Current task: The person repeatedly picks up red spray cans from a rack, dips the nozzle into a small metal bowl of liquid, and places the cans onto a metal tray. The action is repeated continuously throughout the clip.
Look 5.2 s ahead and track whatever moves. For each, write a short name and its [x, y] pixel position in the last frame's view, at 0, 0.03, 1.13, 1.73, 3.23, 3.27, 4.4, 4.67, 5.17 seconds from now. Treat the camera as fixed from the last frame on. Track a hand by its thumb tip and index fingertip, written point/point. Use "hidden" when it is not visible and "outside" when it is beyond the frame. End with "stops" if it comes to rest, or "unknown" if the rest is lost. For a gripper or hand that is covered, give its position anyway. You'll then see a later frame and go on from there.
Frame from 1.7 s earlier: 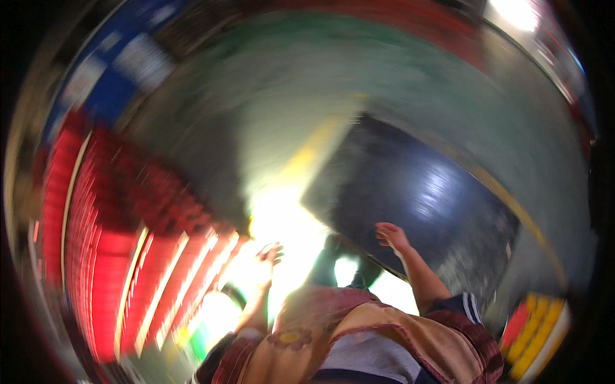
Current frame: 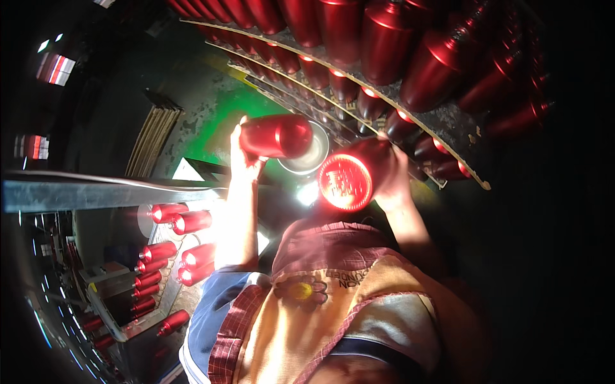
red bottle: [276, 136] [270, 129] [232, 191] [224, 326] [186, 304] [186, 304] hidden hidden hidden
red bottle: [356, 173] [344, 163] [303, 161] [244, 282] [193, 282] [193, 282] hidden hidden hidden
red bottle: hidden hidden hidden hidden [431, 80] [431, 80] [275, 118] [252, 118] [243, 108]
red bottle: hidden hidden hidden hidden [497, 106] [497, 106] [417, 144] [334, 105] [298, 86]
left hand: [243, 125]/[251, 116] [244, 122]/[255, 114] [237, 170]/[250, 167] [221, 292]/[229, 288] [251, 196]/[252, 185] [259, 179]/[260, 165] [240, 106]/[240, 93] [242, 118]/[260, 115] [243, 110]/[263, 105]
right hand: [398, 151]/[385, 134] [376, 140]/[361, 125] [322, 142]/[311, 148] [276, 226]/[264, 232] [442, 164]/[450, 144] [444, 150]/[453, 127] [462, 156]/[470, 130] [359, 106]/[331, 101] [312, 86]/[283, 92]

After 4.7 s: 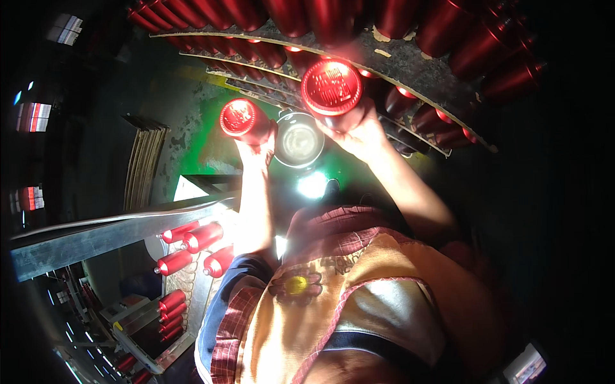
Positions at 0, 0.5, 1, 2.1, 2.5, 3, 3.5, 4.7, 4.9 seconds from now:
red bottle: [245, 122] [233, 114] [268, 203] [171, 304] [172, 240] [231, 305] hidden hidden hidden
red bottle: [333, 93] [287, 80] [345, 135] [215, 238] [235, 245] hidden hidden hidden hidden
red bottle: [332, 19] [332, 19] [332, 19] [332, 19] [332, 19] [332, 19] [332, 19] [290, 112] [249, 110]
red bottle: hidden hidden hidden hidden hidden [533, 112] [513, 77] [440, 157] [334, 123]
left hand: [235, 124]/[252, 117] [232, 115]/[253, 106] [252, 188]/[262, 178] [165, 307]/[157, 306] [174, 234]/[165, 230] [183, 285]/[181, 279] [444, 43]/[452, 6] [239, 117]/[231, 101] [228, 117]/[246, 107]
right hand: [360, 90]/[329, 90] [303, 77]/[273, 89] [344, 132]/[317, 142] [215, 256]/[199, 256] [306, 248]/[296, 243] [492, 162]/[500, 149] [506, 59]/[512, 39] [482, 131]/[467, 104] [352, 85]/[326, 84]

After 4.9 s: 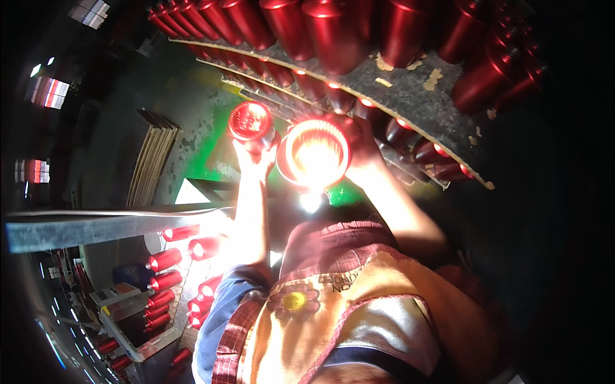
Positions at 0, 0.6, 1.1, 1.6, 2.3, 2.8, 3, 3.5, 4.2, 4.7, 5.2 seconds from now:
red bottle: [253, 127] [230, 122] [237, 250] [226, 342] [182, 327] [202, 321] hidden hidden hidden hidden hidden
red bottle: [320, 152] [269, 100] [306, 171] [239, 297] [186, 311] [207, 299] hidden hidden hidden hidden hidden
red bottle: [334, 34] [334, 34] [334, 34] [334, 34] [334, 34] [334, 34] [329, 25] [301, 71] [248, 131] [237, 145] [268, 289]
red bottle: [483, 80] [483, 80] [483, 80] [483, 80] [483, 80] [483, 80] [485, 74] [477, 107] [287, 108] [286, 115] [316, 202]
left hand: [232, 131]/[251, 123] [236, 127]/[256, 121] [235, 216]/[249, 210] [217, 332]/[215, 326] [199, 315]/[194, 313] [262, 175]/[250, 151] [344, 41]/[334, 1] [301, 76]/[280, 52] [247, 130]/[260, 127] [241, 138]/[253, 130] [244, 273]/[255, 264]
right hand: [346, 114]/[322, 111] [286, 92]/[265, 104] [309, 155]/[289, 168] [239, 250]/[235, 250] [214, 299]/[202, 299] [485, 83]/[493, 60] [477, 71]/[480, 44] [496, 107]/[506, 81] [290, 94]/[270, 102] [282, 104]/[264, 112] [305, 192]/[292, 202]

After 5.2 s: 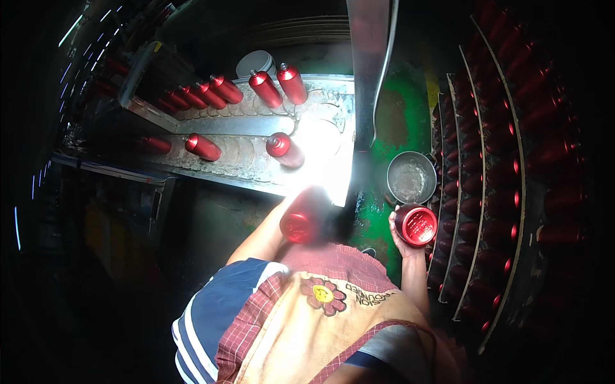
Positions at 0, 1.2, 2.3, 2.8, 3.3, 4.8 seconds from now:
red bottle: [306, 215] [285, 146] hidden hidden hidden hidden
red bottle: [416, 225] [315, 135] hidden hidden hidden hidden
red bottle: [567, 162] [567, 162] [550, 221] [454, 123] [451, 110] [235, 152]
red bottle: [563, 239] [563, 239] [523, 319] [492, 171] [478, 131] [392, 116]
left hand: [309, 182]/[325, 190] [334, 168]/[341, 168] [545, 196]/[555, 178] [459, 121]/[464, 133] [449, 118]/[458, 128] [228, 143]/[226, 137]
right hand: [420, 210]/[407, 202] [458, 222]/[465, 211] [522, 349]/[525, 345] [526, 179]/[516, 162] [499, 121]/[494, 113] [413, 97]/[414, 90]

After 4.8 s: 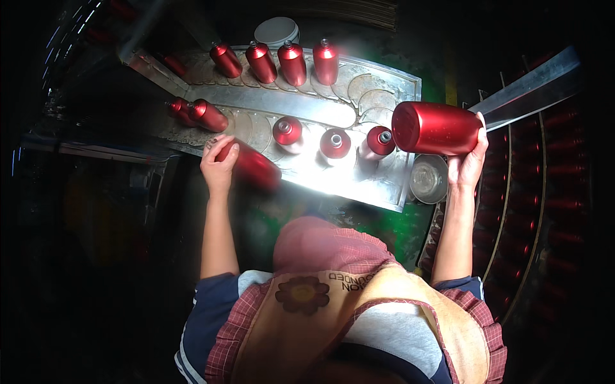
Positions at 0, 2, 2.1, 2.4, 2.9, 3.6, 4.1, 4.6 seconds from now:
red bottle: [522, 140] [522, 140] [522, 140] [548, 164] [529, 145] [415, 129] [426, 135] [357, 216]
red bottle: hidden [528, 355] [528, 358] [521, 359] outside [516, 248] [515, 210] [463, 272]
left hand: [236, 149]/[233, 141] [517, 299]/[529, 298] [543, 293]/[559, 290] unknown

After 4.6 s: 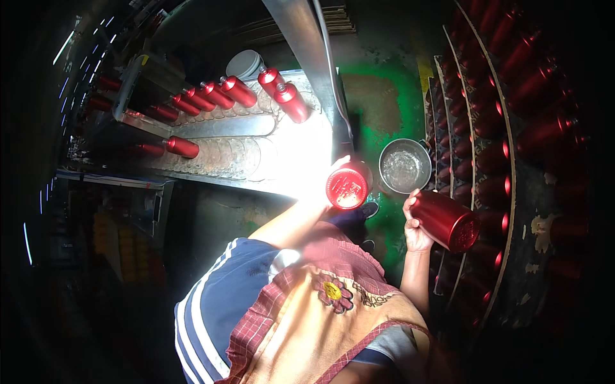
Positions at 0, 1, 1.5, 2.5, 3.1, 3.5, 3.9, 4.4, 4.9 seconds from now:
red bottle: [349, 184] [214, 149] [241, 162] hidden hidden hidden hidden hidden hidden
red bottle: [443, 221] [232, 142] [267, 148] hidden hidden hidden hidden hidden hidden
red bottle: [549, 136] [549, 136] [549, 136] [473, 132] [419, 106] [412, 113] [328, 195] [227, 178] [260, 142]
red bottle: hidden hidden [564, 283] [504, 244] [478, 129] [472, 150] [430, 204] [333, 134] [315, 105]
left hand: [352, 162]/[366, 171] [226, 150]/[224, 142] [329, 136]/[338, 126] [470, 91]/[467, 82] [421, 106]/[433, 119] [416, 110]/[430, 121] [353, 177]/[354, 183] [221, 165]/[219, 159] [268, 148]/[266, 139]
right hand: [440, 207]/[431, 191] [241, 158]/[234, 145] unknown

